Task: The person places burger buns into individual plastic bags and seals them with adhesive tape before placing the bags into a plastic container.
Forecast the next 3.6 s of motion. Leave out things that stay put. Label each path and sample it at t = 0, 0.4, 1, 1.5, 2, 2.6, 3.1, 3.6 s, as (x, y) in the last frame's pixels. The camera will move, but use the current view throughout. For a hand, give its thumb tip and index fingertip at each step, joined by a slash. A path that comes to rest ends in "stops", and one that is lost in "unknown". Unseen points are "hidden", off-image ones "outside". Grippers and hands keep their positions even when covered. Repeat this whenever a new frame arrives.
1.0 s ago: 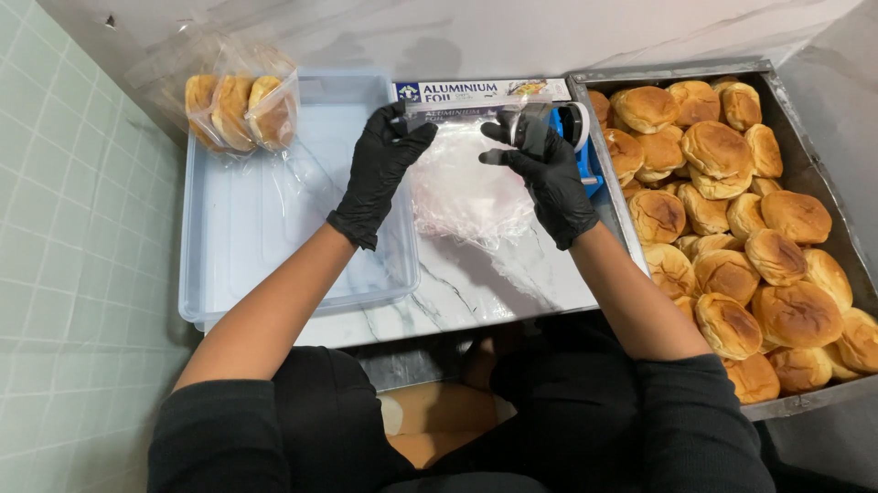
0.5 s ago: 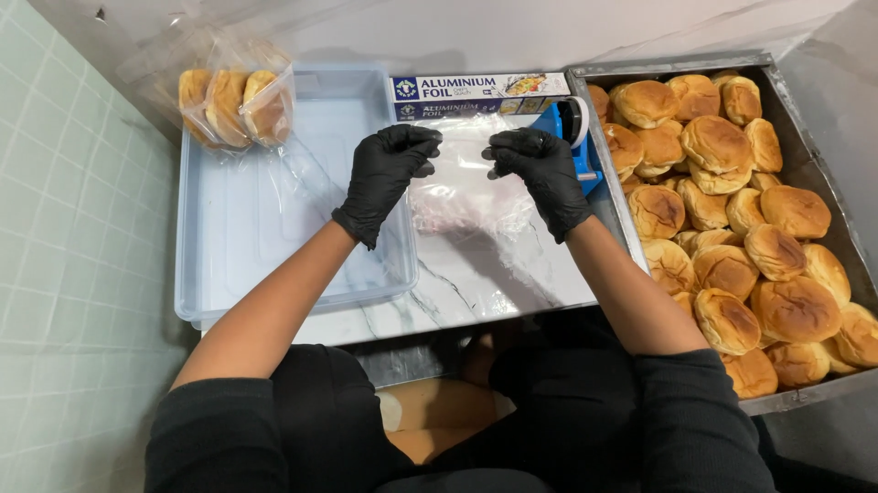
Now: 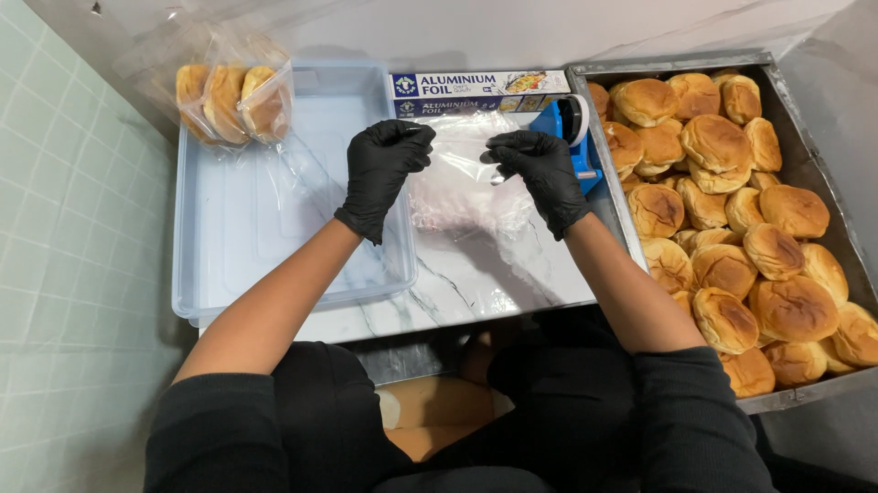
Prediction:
clear plastic bag: (464, 162) (470, 163) (473, 165) (474, 178) (473, 182) (470, 181) (471, 184) (477, 196)
left hand: (434, 133)/(424, 130) (452, 157)/(440, 138) (461, 151)/(451, 138) (464, 159)/(459, 155) (458, 169)/(452, 167) (452, 169)/(446, 176) (458, 166)/(453, 179) (458, 186)/(447, 188)
right hand: (487, 151)/(489, 138) (493, 144)/(493, 133) (488, 140)/(495, 131) (485, 149)/(487, 139) (478, 157)/(478, 160) (495, 140)/(491, 142) (489, 170)/(488, 164) (501, 179)/(502, 171)

